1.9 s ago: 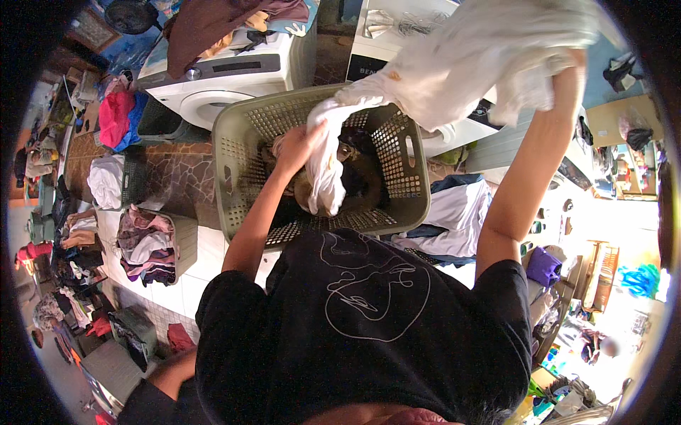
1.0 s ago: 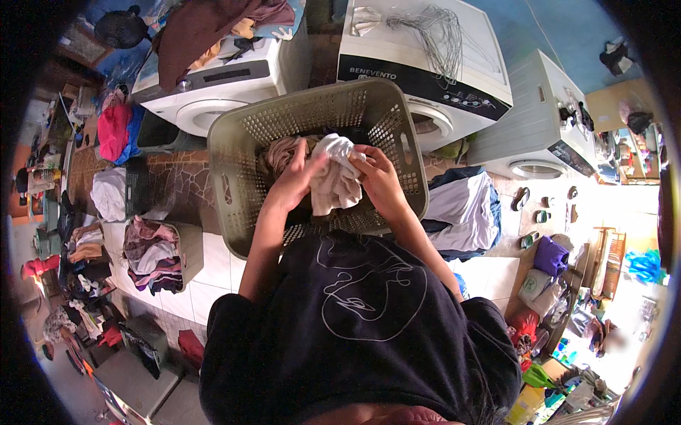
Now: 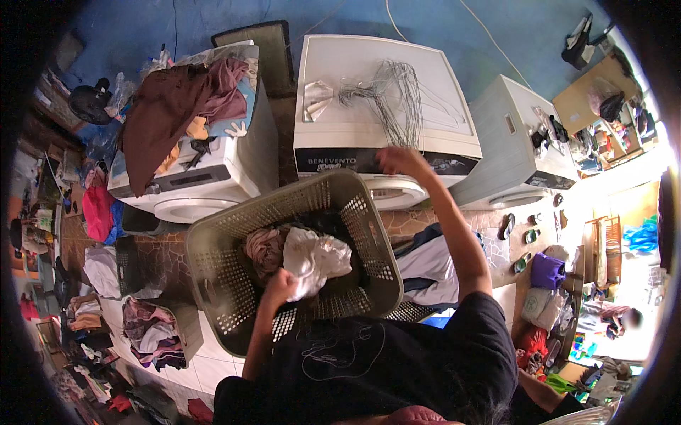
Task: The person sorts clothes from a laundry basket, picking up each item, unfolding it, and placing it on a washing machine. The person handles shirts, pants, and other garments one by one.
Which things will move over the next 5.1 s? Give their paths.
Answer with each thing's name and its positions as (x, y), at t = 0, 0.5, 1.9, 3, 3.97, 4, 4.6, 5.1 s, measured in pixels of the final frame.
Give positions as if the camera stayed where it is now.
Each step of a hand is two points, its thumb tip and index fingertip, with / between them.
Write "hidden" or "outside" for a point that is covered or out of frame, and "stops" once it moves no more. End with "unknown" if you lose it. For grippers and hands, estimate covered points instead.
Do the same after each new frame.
white garment with orange prints: (315, 260) (315, 260) (298, 271) (377, 261) (557, 310) (559, 311) (518, 327) (523, 326)
thin wire hanger: hidden hidden (356, 161) (444, 213) (615, 293) (613, 295) (557, 320) (555, 324)
left hand: (295, 281)/(290, 279) (301, 291)/(294, 294) (256, 243)/(257, 205) (325, 221)/(308, 186) (526, 300)/(516, 256) (520, 302)/(510, 257) (447, 301)/(458, 281) (470, 296)/(467, 292)
right hand: (386, 159)/(381, 160) (402, 80)/(414, 80) (389, 200)/(364, 205) (486, 189)/(463, 195) (652, 303)/(653, 290) (651, 306)/(652, 293) (600, 320)/(589, 317) (589, 331)/(582, 325)

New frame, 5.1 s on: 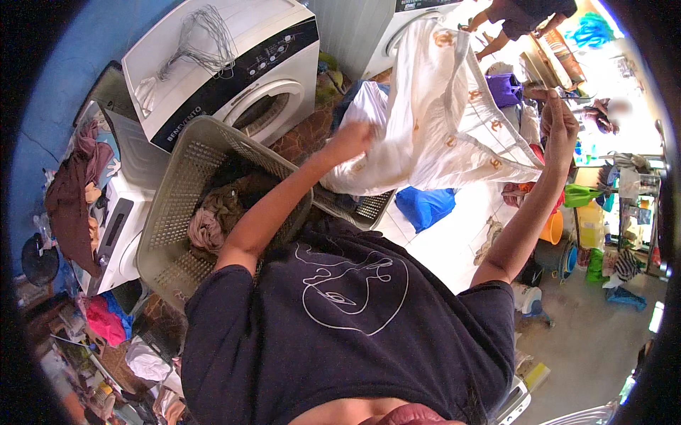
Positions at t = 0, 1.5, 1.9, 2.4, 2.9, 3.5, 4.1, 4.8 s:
white garment with orange prints: (436, 122) (365, 119) (256, 258) stops
olive-brown knit garment: (226, 210) (234, 206) (233, 221) (213, 229) (210, 150) (157, 109) (136, 140) (111, 314)
thin wire hanger: (500, 106) (415, 100) hidden hidden hidden hidden hidden hidden
left hand: (376, 136)/(373, 135) (227, 211)/(231, 208) (265, 234)/(257, 233) (228, 230)/(239, 226) (231, 206)/(207, 191) (242, 182)/(228, 166) (171, 196)/(180, 212) (79, 266)/(64, 237)
right hand: (554, 93)/(540, 92) (427, 77)/(442, 79) (345, 118)/(344, 108) (265, 213)/(243, 202) (214, 146)/(212, 128) (51, 118)/(50, 98) (107, 24)/(109, 27) (118, 213)/(132, 215)

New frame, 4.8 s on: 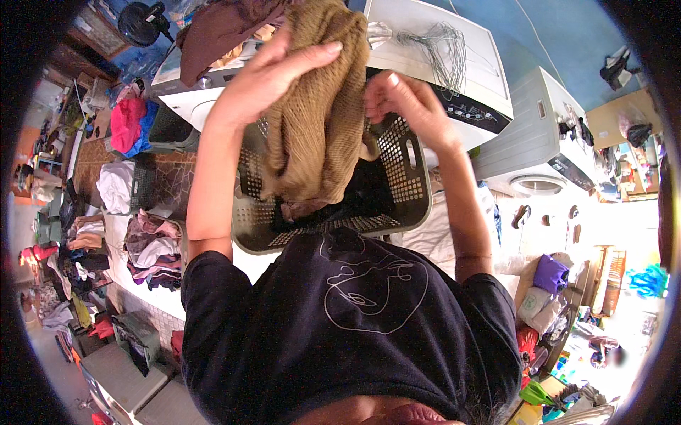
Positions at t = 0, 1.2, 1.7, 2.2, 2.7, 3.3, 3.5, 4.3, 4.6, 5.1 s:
olive-brown knit garment: (317, 112) (358, 117) (357, 130) (348, 169) (337, 178) (331, 165) (329, 164) (332, 172) (332, 177) (322, 175)
thin wire hanger: hidden hidden hidden hidden hidden (453, 38) (434, 82) (332, 160) (347, 174) (323, 162)
left hand: (335, 50)/(334, 19) (315, 92)/(314, 65) (253, 116)/(258, 107) (304, 188)/(297, 188) (325, 224)/(312, 230) (293, 154)/(281, 154) (288, 143)/(278, 143) (310, 150)/(296, 146) (314, 174)/(315, 172) (284, 159)/(286, 156)
right hand: (391, 83)/(370, 94) (386, 62)/(377, 30) (431, 116)/(420, 97) (436, 67)/(432, 67) (452, 43)/(461, 45) (470, 22)/(472, 25) (427, 66)/(424, 70) (330, 153)/(331, 156) (347, 148)/(339, 153) (334, 165)/(328, 151)

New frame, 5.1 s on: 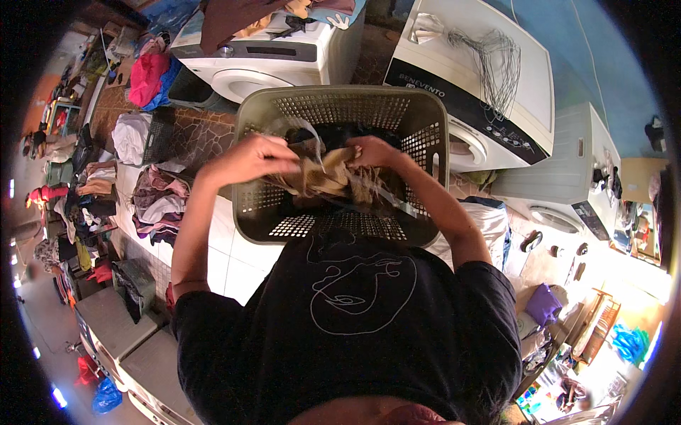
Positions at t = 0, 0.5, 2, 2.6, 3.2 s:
olive-brown knit garment: (335, 178) (340, 142) (582, 260) (555, 268) (452, 250)
thin wire hanger: (335, 178) (333, 123) hidden (605, 302) (474, 252)
left hand: (292, 169)/(296, 164) (290, 118)/(288, 111) (486, 219)/(484, 207) (504, 300)/(508, 286) (429, 281)/(428, 277)
right hand: (353, 163)/(349, 146) (427, 96)/(425, 93) unknown

